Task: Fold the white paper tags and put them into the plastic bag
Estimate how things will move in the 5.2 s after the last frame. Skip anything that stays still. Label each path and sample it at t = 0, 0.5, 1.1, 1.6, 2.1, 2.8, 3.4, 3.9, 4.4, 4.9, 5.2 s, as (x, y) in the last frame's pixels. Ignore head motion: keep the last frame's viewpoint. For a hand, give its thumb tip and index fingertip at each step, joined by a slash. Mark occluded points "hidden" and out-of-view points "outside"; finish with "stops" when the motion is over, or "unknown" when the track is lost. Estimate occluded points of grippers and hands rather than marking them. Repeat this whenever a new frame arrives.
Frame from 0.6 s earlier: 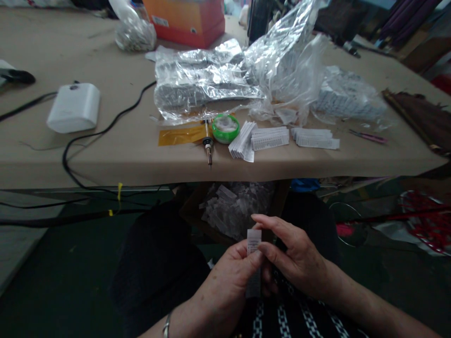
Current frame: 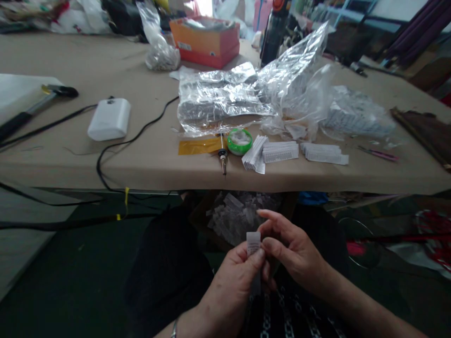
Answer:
white paper tag: (254, 258) (235, 232) (224, 199) (224, 190) (224, 186) (226, 198) hidden hidden hidden hidden hidden
white paper tag: hidden hidden hidden hidden hidden hidden (260, 170) (252, 199) (251, 206) (255, 209) (261, 213)
left hand: (269, 247)/(271, 269) (246, 230)/(252, 251) (225, 204)/(230, 203) (221, 188)/(226, 191) (220, 185)/(225, 187) (221, 200)/(226, 200) (244, 206)/(247, 210) (261, 186)/(259, 189) (255, 193)/(258, 195) (259, 196)/(263, 199) (266, 194)/(269, 194)
right hand: (263, 240)/(257, 219) (235, 224)/(241, 228) (228, 195)/(230, 201) (229, 184)/(229, 189) (229, 181)/(228, 186) (238, 193)/(235, 189) (266, 176)/(260, 178) (269, 186)/(265, 171) (277, 173)/(275, 168) (281, 171)/(275, 167) (278, 199)/(268, 198)

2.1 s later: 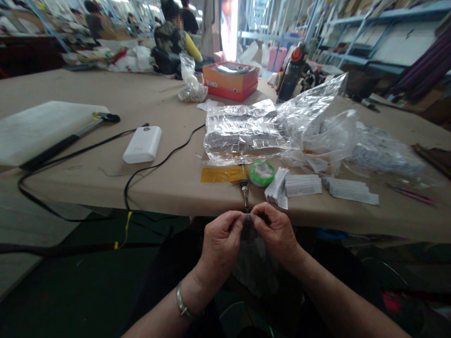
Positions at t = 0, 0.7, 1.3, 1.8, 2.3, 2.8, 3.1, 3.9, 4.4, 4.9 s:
white paper tag: (247, 220) (249, 234) hidden hidden hidden hidden hidden hidden hidden hidden
white paper tag: hidden hidden (286, 206) (277, 238) (275, 245) (279, 248) (288, 256) (280, 252) (281, 255) (284, 256)
left hand: (243, 219)/(248, 220) (243, 236)/(249, 236) (267, 245)/(270, 248) (287, 224)/(283, 225) (279, 230)/(282, 232) (283, 233)/(287, 237) (293, 233)/(296, 234) (287, 240)/(286, 237) (289, 242)/(287, 240) (296, 239)/(290, 239)
right hand: (253, 216)/(252, 221) (264, 230)/(260, 226) (295, 214)/(286, 215) (299, 226)/(293, 208) (302, 208)/(300, 203) (308, 207)/(300, 202) (312, 244)/(299, 242) (337, 219)/(343, 196) (363, 213)/(353, 213) (297, 270)/(288, 272)

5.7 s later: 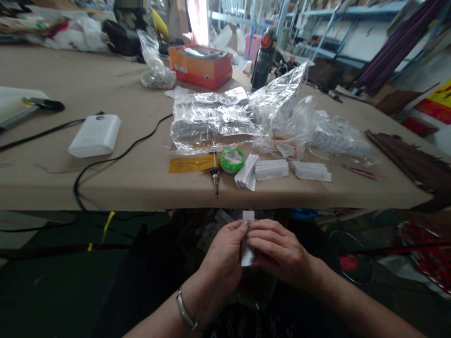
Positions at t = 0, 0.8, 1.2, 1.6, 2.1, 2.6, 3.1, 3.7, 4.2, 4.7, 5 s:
white paper tag: (247, 239) (253, 255) (245, 251) (242, 252) (238, 250) (241, 256) (231, 243) (221, 220) (218, 210) (217, 208) (217, 206)
left hand: (254, 223)/(258, 224) (262, 235)/(266, 246) (255, 232)/(259, 242) (251, 232)/(255, 241) (249, 231)/(252, 243) (251, 238)/(256, 252) (238, 225)/(242, 245) (230, 222)/(233, 225) (216, 208)/(220, 210) (214, 205)/(219, 207) (214, 202)/(219, 203)
right hand: (258, 256)/(250, 246) (260, 240)/(247, 230) (253, 232)/(244, 217) (251, 229)/(242, 214) (240, 225)/(243, 230) (249, 242)/(234, 236) (235, 222)/(238, 223) (226, 214)/(228, 219) (221, 205)/(222, 209) (221, 203)/(221, 207) (221, 199)/(221, 204)

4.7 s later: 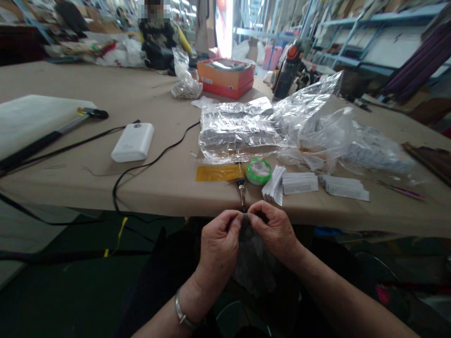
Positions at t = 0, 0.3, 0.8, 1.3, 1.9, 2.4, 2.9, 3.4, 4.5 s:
white paper tag: hidden hidden hidden (284, 201) (274, 239) (275, 239) (290, 243) (285, 247) (280, 251)
left hand: (242, 218)/(246, 220) (241, 215)/(246, 216) (238, 230)/(241, 225) (262, 235)/(262, 239) (279, 226)/(280, 227) (280, 226)/(282, 228) (301, 231)/(296, 229) (294, 233)/(292, 235) (294, 239)/(285, 235)
right hand: (250, 216)/(249, 220) (250, 212)/(249, 217) (279, 220)/(275, 220) (293, 212)/(285, 212) (294, 208)/(295, 190) (298, 208)/(293, 197) (301, 254)/(290, 255) (328, 226)/(327, 202) (291, 265)/(281, 265)

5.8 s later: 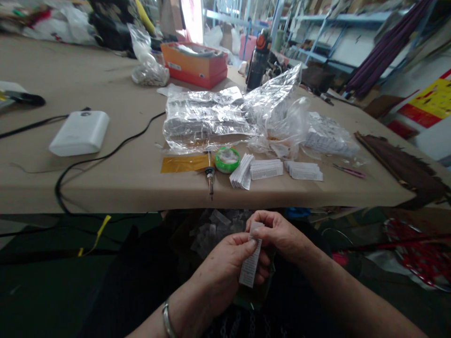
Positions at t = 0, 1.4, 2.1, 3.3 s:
white paper tag: (251, 255) (238, 253) (226, 247) (212, 208)
left hand: (263, 237)/(267, 248) (250, 237)/(252, 245) (234, 231)/(238, 243) (210, 205)/(215, 208)
right hand: (252, 234)/(254, 233) (246, 235)/(240, 215) (231, 221)/(234, 226) (217, 202)/(216, 208)

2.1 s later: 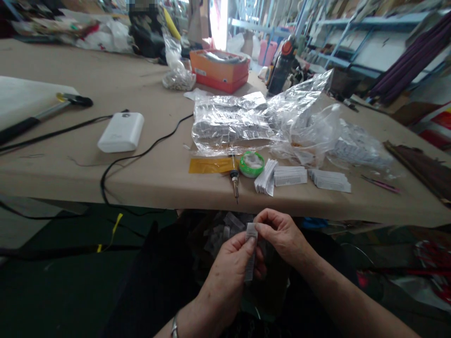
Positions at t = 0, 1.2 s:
white paper tag: (250, 252) (237, 210)
left hand: (259, 236)/(263, 249) (236, 207)/(239, 211)
right hand: (256, 226)/(257, 231) (243, 205)/(242, 211)

